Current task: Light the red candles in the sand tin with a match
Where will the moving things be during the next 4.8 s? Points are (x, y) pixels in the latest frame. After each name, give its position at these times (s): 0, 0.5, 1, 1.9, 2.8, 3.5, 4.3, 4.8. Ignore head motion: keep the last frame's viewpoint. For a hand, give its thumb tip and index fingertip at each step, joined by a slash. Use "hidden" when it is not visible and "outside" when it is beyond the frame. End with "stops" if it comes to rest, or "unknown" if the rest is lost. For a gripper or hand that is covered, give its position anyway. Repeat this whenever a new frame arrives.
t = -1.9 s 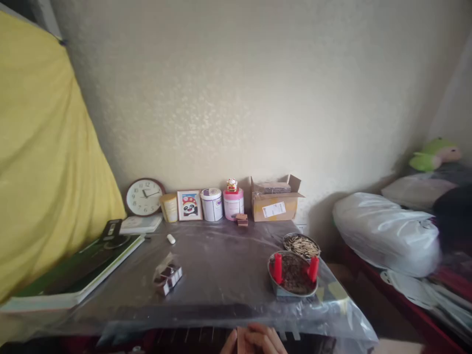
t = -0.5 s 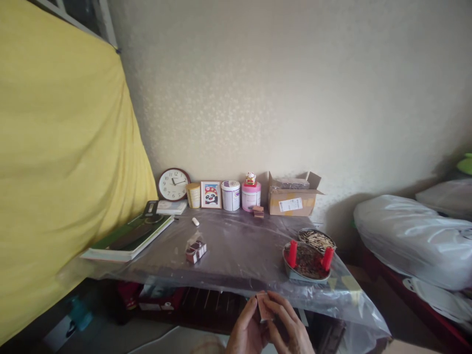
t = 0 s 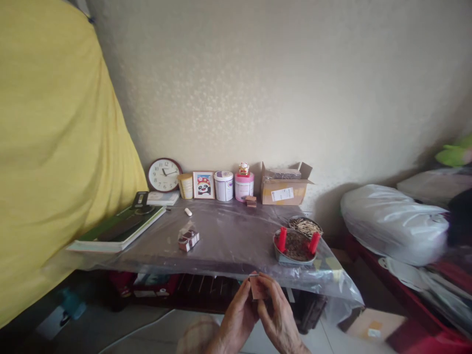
small brown matchbox: (257, 287) (256, 290) (260, 310) (255, 311) (257, 310) (255, 309) (254, 294) (253, 296)
left hand: (248, 283)/(259, 276) (248, 284)/(256, 280) (256, 292)/(265, 296) (253, 297)/(264, 293) (254, 296)/(264, 293) (251, 295)/(262, 291) (246, 286)/(250, 275) (246, 285)/(254, 282)
right hand: (265, 299)/(259, 279) (261, 299)/(261, 276) (269, 296)/(265, 299) (271, 298)/(272, 307) (268, 292)/(268, 296) (266, 294)/(265, 297) (259, 311)/(262, 278) (259, 308)/(259, 284)

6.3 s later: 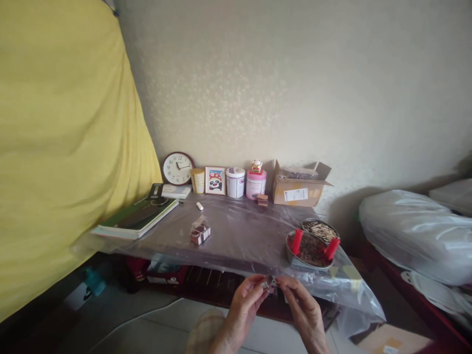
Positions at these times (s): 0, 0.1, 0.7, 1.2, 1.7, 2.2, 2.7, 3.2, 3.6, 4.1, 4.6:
small brown matchbox: (268, 286) (268, 286) (272, 286) (271, 287) (273, 288) (274, 288) (277, 289) (277, 290) (278, 285) (277, 286) (253, 281)
wooden matchstick: (275, 281) (274, 281) (276, 282) hidden hidden hidden hidden hidden (291, 278) (285, 284) (317, 261)
left hand: (261, 286)/(265, 279) (262, 286)/(265, 279) (267, 288)/(269, 282) (267, 288)/(270, 283) (268, 290)/(270, 283) (268, 289)/(270, 285) (273, 291)/(275, 284) (271, 290)/(274, 287) (273, 283)/(275, 281) (272, 280)/(275, 278) (249, 280)/(249, 276)
right hand: (282, 290)/(279, 283) (281, 291)/(276, 284) (284, 290)/(281, 285) (283, 294)/(280, 285) (284, 296)/(279, 286) (285, 296)/(280, 287) (288, 296)/(284, 287) (291, 295)/(285, 288) (302, 289)/(298, 284) (298, 295)/(290, 288) (327, 271)/(323, 270)

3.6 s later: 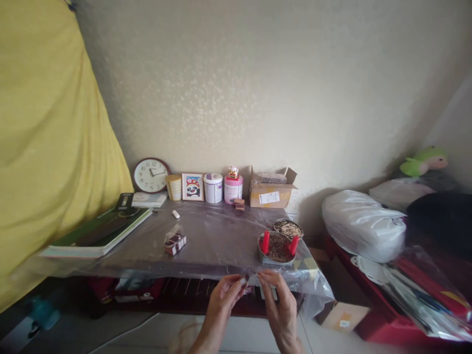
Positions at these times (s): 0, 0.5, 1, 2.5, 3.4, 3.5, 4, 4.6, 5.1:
small brown matchbox: (244, 282) (243, 284) (225, 282) (222, 284) stops
wooden matchstick: (255, 274) (248, 281) (277, 257) (280, 234) (272, 233) stops
left hand: (240, 281)/(243, 279) (239, 279)/(242, 277) (220, 282)/(222, 278) (216, 282)/(216, 279) stops
right hand: (264, 283)/(260, 279) (259, 289)/(252, 284) (283, 264)/(282, 264) (287, 239)/(287, 239) (278, 235)/(277, 237) stops

